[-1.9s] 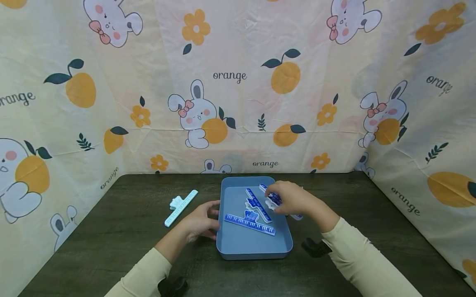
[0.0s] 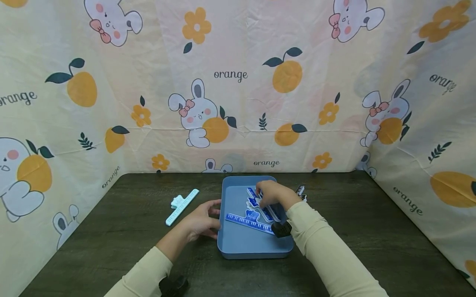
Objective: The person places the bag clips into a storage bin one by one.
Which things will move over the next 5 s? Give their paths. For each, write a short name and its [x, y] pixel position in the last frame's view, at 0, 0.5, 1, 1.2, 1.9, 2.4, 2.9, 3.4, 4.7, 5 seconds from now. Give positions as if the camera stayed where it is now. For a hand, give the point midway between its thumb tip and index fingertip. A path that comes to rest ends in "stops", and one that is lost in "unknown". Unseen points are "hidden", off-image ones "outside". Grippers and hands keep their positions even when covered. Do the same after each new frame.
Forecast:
black piano-key bag clip: [300, 193] [300, 193] [300, 193] [300, 193] [300, 193] [300, 193] [300, 193] [300, 193] [296, 202] [296, 202]
right hand: [258, 202] [258, 199] [260, 199] [262, 200] [267, 201] [271, 198] [282, 195] [290, 199] [294, 202] [296, 203]

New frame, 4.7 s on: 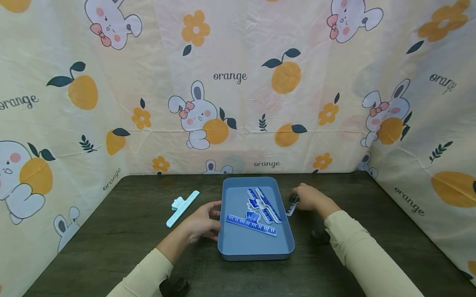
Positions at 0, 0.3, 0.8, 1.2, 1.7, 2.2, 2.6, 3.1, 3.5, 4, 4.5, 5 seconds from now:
black piano-key bag clip: [295, 202] [294, 203] [295, 202] [297, 203] [298, 204] [299, 205] [296, 205] [290, 203] [283, 202] [272, 205] [262, 208] [256, 211]
right hand: [295, 203] [296, 203] [297, 203] [298, 203] [299, 205] [299, 205] [296, 205] [290, 203] [284, 202] [272, 205] [262, 208] [256, 210]

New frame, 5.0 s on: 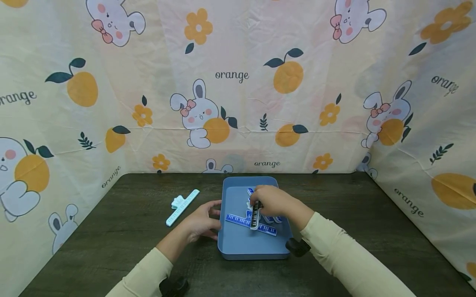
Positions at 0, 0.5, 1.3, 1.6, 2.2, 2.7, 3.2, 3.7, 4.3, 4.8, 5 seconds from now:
black piano-key bag clip: [257, 210] [254, 212] [248, 212] [248, 212] [234, 207] stops
right hand: [256, 209] [252, 211] [246, 212] [248, 209] [254, 207] [262, 206] [277, 206] [287, 211] stops

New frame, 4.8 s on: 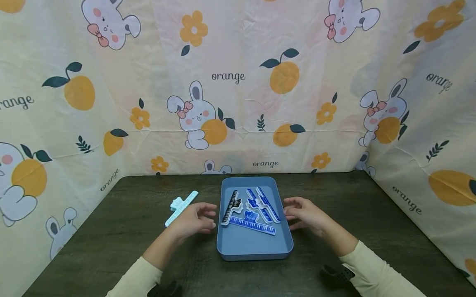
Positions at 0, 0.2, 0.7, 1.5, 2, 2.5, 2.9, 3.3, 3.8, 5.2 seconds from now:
light blue bag clip: [181, 207] [181, 207] [181, 207] [181, 207] [181, 207] [182, 208] [182, 208] [182, 208] [182, 210] [190, 210]
left hand: [215, 217] [212, 218] [203, 217] [186, 209] [181, 207] [179, 205] [181, 206] [179, 208] [181, 212] [189, 210]

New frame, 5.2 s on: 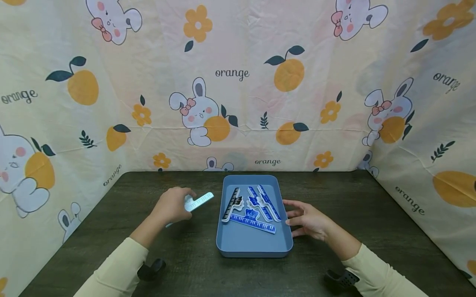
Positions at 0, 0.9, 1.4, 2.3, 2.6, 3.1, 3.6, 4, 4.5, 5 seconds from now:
light blue bag clip: [193, 206] [207, 204] [221, 199] [247, 208] [250, 211] [252, 216] [253, 229] [250, 238] stops
left hand: [191, 207] [207, 205] [222, 201] [247, 209] [250, 213] [253, 217] [254, 230] [250, 238] [261, 233] [259, 223]

